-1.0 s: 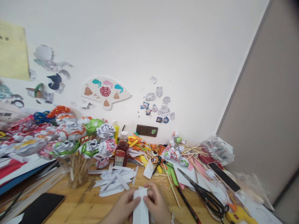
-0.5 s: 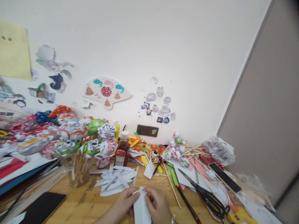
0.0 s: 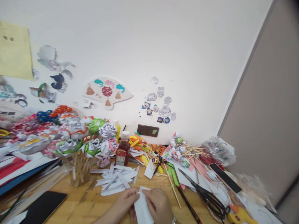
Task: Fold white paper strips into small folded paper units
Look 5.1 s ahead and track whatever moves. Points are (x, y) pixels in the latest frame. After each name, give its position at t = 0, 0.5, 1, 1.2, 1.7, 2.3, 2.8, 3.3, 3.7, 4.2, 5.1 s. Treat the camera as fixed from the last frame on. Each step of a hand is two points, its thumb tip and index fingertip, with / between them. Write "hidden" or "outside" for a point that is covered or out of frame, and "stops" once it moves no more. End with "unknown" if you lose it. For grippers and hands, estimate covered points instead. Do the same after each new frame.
white folded paper piece: (143, 209) (141, 210) (142, 212) (143, 211) (144, 211) (142, 212) (142, 214) (144, 214) (144, 214) stops
right hand: (148, 198)/(141, 193) (145, 199)/(139, 196) (146, 200)/(141, 197) (148, 196)/(145, 200) (147, 198)/(145, 200) (146, 202)/(142, 199) (143, 203)/(144, 202) (146, 197)/(145, 206) (145, 198)/(145, 205) (146, 199)/(145, 207) (145, 201)/(144, 208)

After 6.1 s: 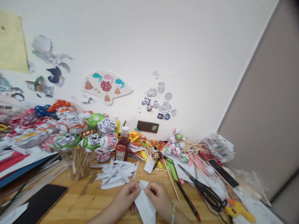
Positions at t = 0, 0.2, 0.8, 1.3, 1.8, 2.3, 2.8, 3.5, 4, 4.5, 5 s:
white folded paper piece: (145, 206) (146, 206) (144, 185) (142, 175) (142, 176) (142, 177) (141, 181) stops
left hand: (144, 187)/(140, 195) (145, 190)/(141, 196) (139, 181)/(134, 188) (142, 184)/(138, 192) (141, 183)/(139, 193) (144, 186)/(141, 195) (143, 187)/(142, 194) (142, 191)/(142, 194) (146, 196)/(144, 192) (147, 197)/(145, 191) (147, 200)/(146, 190)
right hand: (145, 189)/(147, 197) (145, 188)/(146, 196) (151, 180)/(150, 185) (150, 182)/(152, 176) (146, 194)/(140, 194) (144, 190)/(144, 191) (142, 194)/(142, 195) (144, 193)/(143, 195) (144, 192)/(143, 192) stops

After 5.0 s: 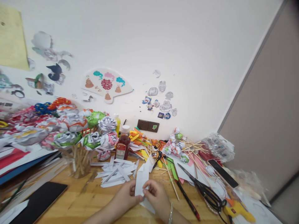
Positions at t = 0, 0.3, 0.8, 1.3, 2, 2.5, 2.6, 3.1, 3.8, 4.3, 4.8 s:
white folded paper piece: (142, 179) (141, 180) (139, 188) (137, 182) (138, 183) (138, 183) (138, 183) (140, 177) (143, 197) (142, 200) (143, 202)
left hand: (146, 199)/(146, 189) (146, 197)/(146, 188) (140, 178)/(139, 184) (139, 177)/(136, 181) (146, 192)/(142, 191) (146, 195)/(144, 194) (145, 195)/(144, 194) (142, 183)/(141, 186) (142, 184)/(139, 193) (141, 181)/(141, 193) (141, 181)/(141, 192)
right hand: (145, 192)/(143, 190) (147, 184)/(146, 182) (147, 189)/(148, 182) (145, 191)/(147, 189) (143, 189)/(147, 188) (146, 187)/(148, 185) (148, 184)/(149, 183) (143, 189)/(147, 181) (145, 190)/(144, 182) (146, 189)/(142, 183) (146, 189)/(142, 187)

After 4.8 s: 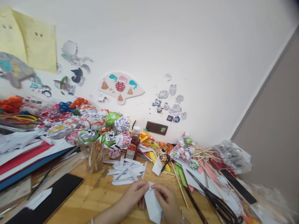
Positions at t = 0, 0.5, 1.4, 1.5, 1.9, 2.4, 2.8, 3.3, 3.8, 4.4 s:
left hand: (151, 183)/(150, 194) (153, 190)/(150, 195) (154, 193)/(150, 196) (156, 195)/(150, 197) (155, 192)/(149, 199) (153, 189)/(149, 199) stops

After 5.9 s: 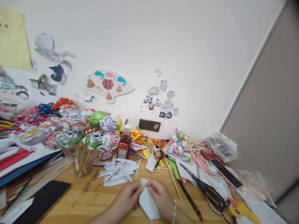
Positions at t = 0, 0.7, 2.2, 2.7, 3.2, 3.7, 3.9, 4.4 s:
white folded paper piece: (149, 203) (146, 194) (143, 186) (143, 184) (143, 184) (143, 186) (143, 188) (142, 188)
left hand: (146, 186)/(141, 199) (144, 184)/(138, 191) (140, 179)/(140, 178) (140, 178)/(139, 177) (140, 177)/(140, 178) (140, 178)/(140, 180) (141, 180)/(140, 184) (142, 182)/(141, 184)
right hand: (147, 187)/(145, 191) (150, 183)/(147, 182) (151, 181)/(152, 180) (151, 181)/(151, 178) (151, 180)/(151, 179) (151, 180)/(150, 182) (150, 183)/(148, 185) (149, 182)/(147, 184)

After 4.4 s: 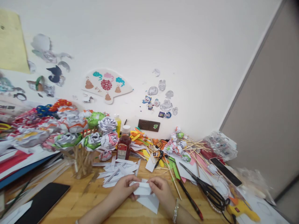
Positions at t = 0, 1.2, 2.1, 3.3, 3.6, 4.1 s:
left hand: (142, 183)/(141, 184) (142, 183)/(140, 186) (143, 183)/(141, 190) (143, 184)/(139, 193) (142, 182)/(139, 191) (142, 181)/(138, 189)

